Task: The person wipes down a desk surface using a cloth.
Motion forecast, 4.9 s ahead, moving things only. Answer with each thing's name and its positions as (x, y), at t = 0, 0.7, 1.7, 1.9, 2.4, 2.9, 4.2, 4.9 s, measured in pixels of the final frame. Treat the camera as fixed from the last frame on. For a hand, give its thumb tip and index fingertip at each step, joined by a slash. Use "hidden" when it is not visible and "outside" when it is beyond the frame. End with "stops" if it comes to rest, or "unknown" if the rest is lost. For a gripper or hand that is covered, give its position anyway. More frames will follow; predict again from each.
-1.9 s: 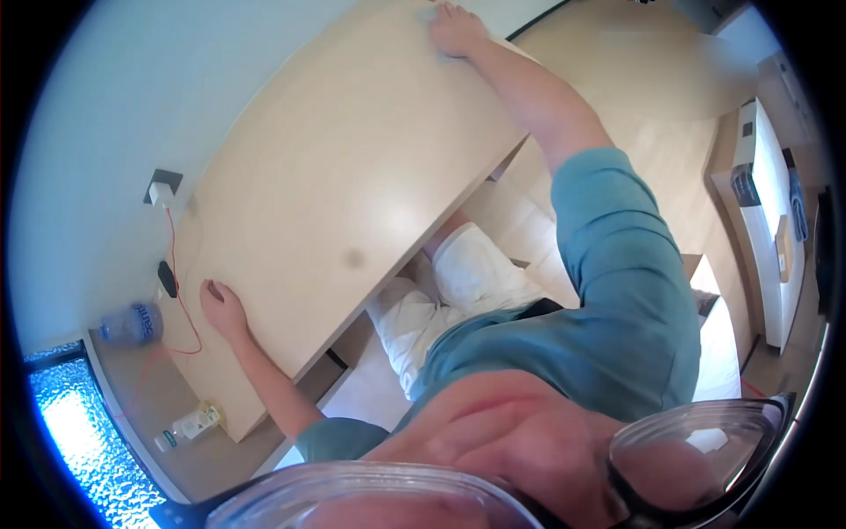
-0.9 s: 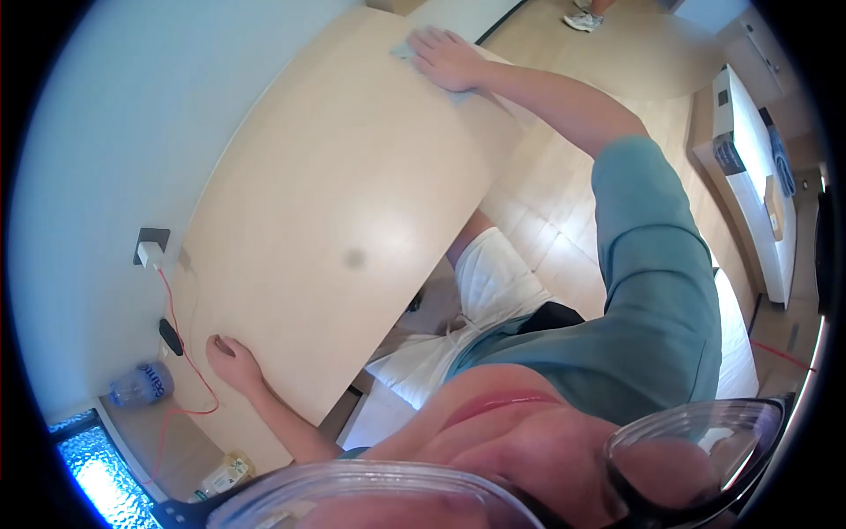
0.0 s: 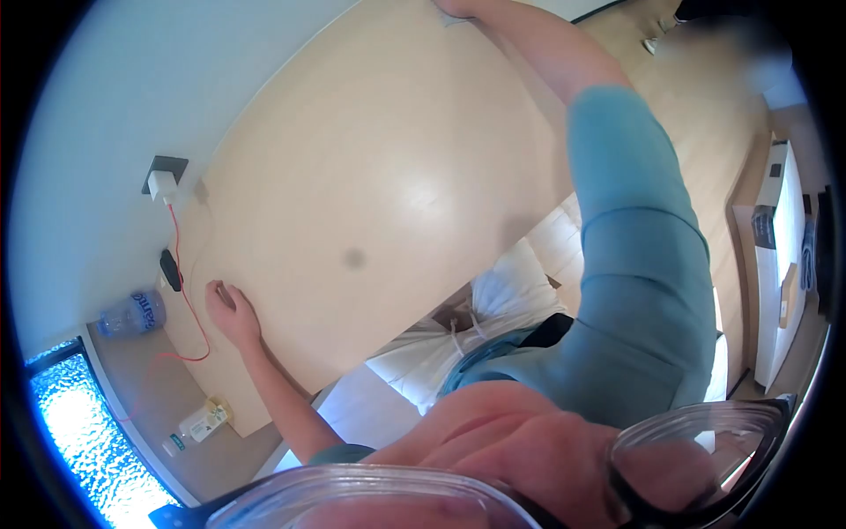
light blue-green cleaning cloth: (449, 12) (594, 92) outside (429, 20) (528, 117) (458, 30) (270, 169) (247, 256)
left hand: (230, 287)/(218, 281) (231, 291)/(219, 286) (229, 290)/(217, 284) (228, 294)/(218, 289) (228, 296)/(217, 288) (227, 296)/(217, 290) (225, 295)/(218, 290) (217, 303)/(204, 296)
right hand: outside (597, 88)/(587, 56) outside (423, 22)/(424, 3) (533, 129)/(516, 91) (456, 37)/(444, 14) (263, 175)/(261, 159) (228, 249)/(228, 234)

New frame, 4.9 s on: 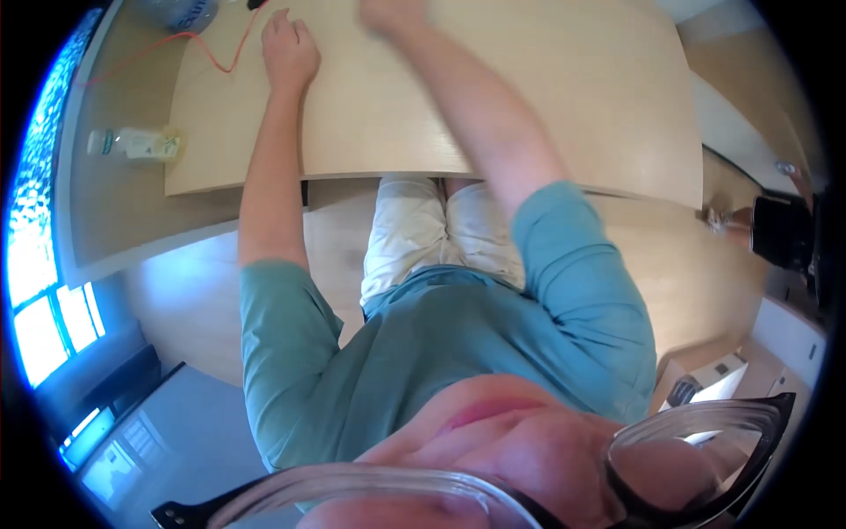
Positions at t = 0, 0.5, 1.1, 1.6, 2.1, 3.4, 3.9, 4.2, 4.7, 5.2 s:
light blue-green cleaning cloth: (381, 13) (586, 23) (356, 88) (600, 95) (472, 106) (403, 117) (607, 126) (683, 141) (541, 105) (461, 123)
left hand: (306, 23)/(297, 10) (306, 33)/(296, 32) (291, 40)/(286, 33) (297, 37)/(294, 28) (309, 39)/(300, 34) (304, 38)/(299, 28) (306, 39)/(301, 28) (299, 40)/(295, 32) (306, 38)/(298, 27) (296, 47)/(293, 38)
right hand: outside (577, 18)/(586, 12) (331, 64)/(339, 38) (601, 65)/(618, 55) (453, 110)/(465, 90) (380, 122)/(381, 93) (592, 119)/(603, 98) (675, 124)/(689, 117) (515, 75)/(525, 47) (478, 126)/(481, 82)

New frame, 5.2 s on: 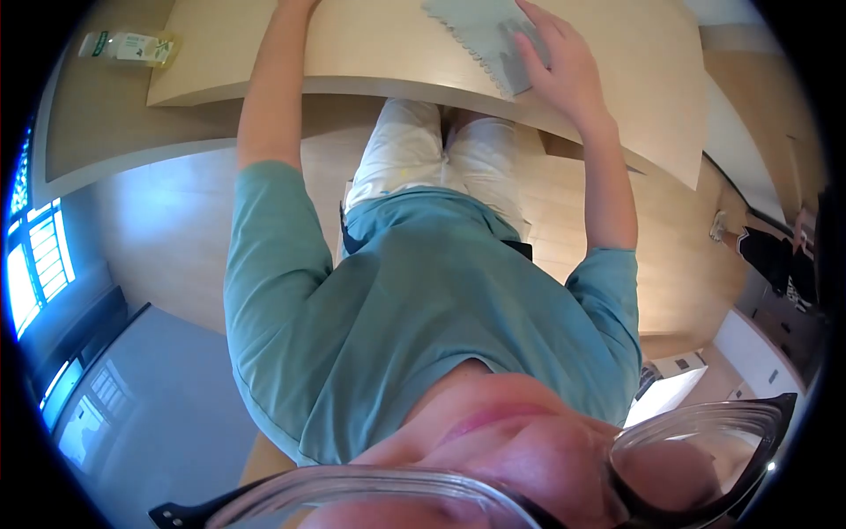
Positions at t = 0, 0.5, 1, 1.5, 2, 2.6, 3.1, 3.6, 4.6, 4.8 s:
light blue-green cleaning cloth: (492, 37) (512, 32) (587, 70) (611, 35) (626, 47) outside (656, 36) outside (677, 95) (697, 116)
right hand: (511, 41)/(517, 5) (522, 60)/(506, 25) (615, 72)/(631, 49) (598, 26)/(623, 9) (618, 27)/(647, 36) outside (636, 5)/(676, 30) outside (676, 75)/(691, 72) (705, 102)/(715, 105)

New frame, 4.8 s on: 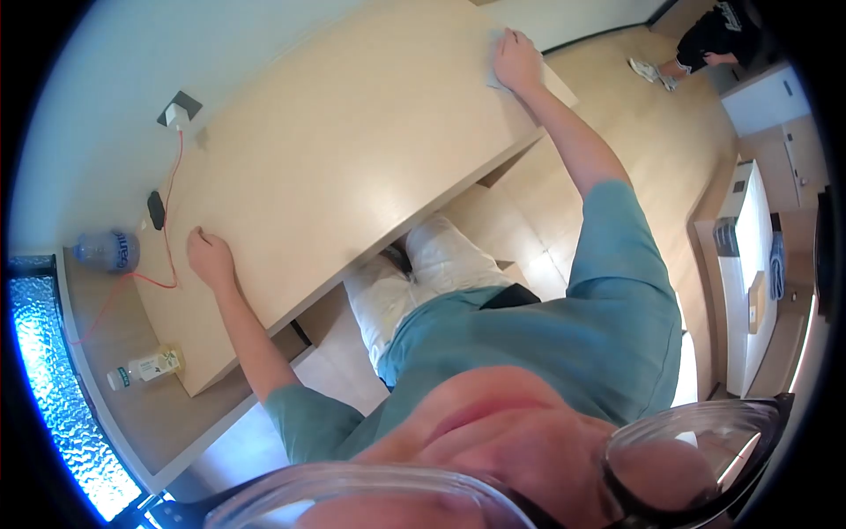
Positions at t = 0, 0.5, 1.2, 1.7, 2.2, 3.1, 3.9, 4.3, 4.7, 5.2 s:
light blue-green cleaning cloth: (508, 58) (324, 123) (455, 50) (417, 29) (222, 203) (468, 42) (469, 57) (469, 49) (468, 57) (467, 67)
right hand: (498, 43)/(508, 30) (315, 124)/(310, 113) (442, 41)/(444, 31) (399, 27)/(401, 15) (209, 215)/(202, 197) (456, 32)/(461, 33) (456, 56)/(453, 39) (458, 55)/(455, 36) unknown

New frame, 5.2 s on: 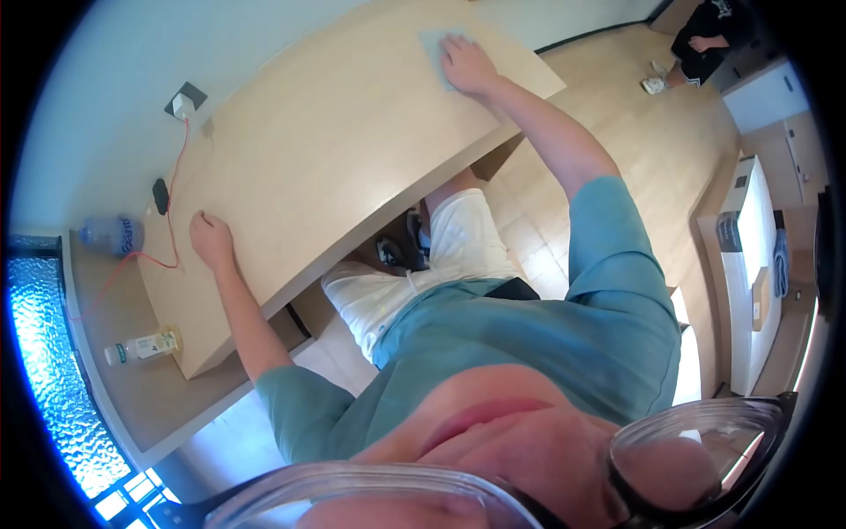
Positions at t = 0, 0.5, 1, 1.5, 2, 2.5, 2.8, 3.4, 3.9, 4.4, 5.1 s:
light blue-green cleaning cloth: (451, 57) (455, 31) (318, 67) (280, 79) (452, 18) (462, 49) (499, 68) (480, 44) (439, 8) (328, 49) (354, 23)
right hand: (445, 55)/(442, 37) (443, 30)/(444, 14) (306, 68)/(304, 56) (275, 91)/(273, 83) (440, 16)/(446, 3) (452, 57)/(453, 40) (488, 70)/(491, 48) (469, 42)/(475, 23) (429, 9)/outside (321, 57)/(325, 40) (350, 28)/(352, 23)

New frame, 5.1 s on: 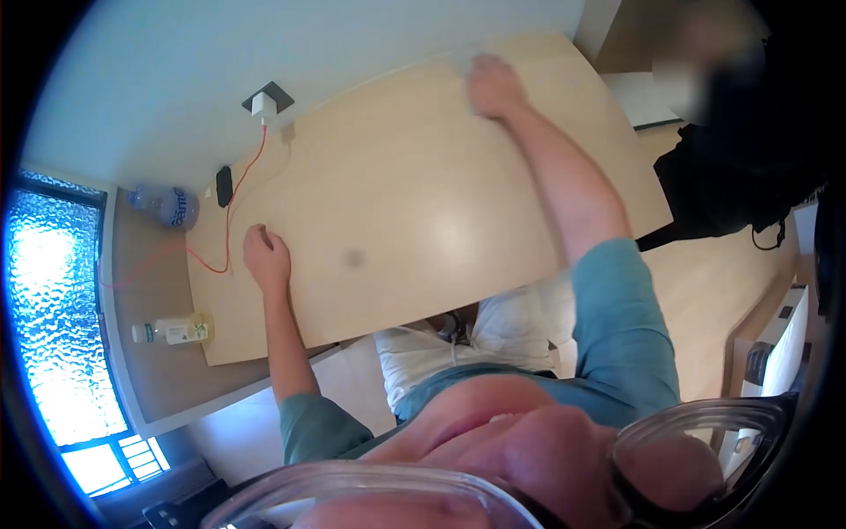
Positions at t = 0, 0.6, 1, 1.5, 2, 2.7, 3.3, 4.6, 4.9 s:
light blue-green cleaning cloth: (481, 71) (467, 71) (293, 163) (533, 82) (549, 98) (574, 126) (595, 198) (522, 71) hidden
right hand: (475, 76)/(478, 69) (455, 74)/(468, 62) (289, 173)/(290, 158) (527, 64)/(532, 54) (558, 53)/(561, 39) (569, 131)/(571, 107) (583, 192)/(588, 162) (510, 68)/(510, 51) (318, 163)/(307, 146)

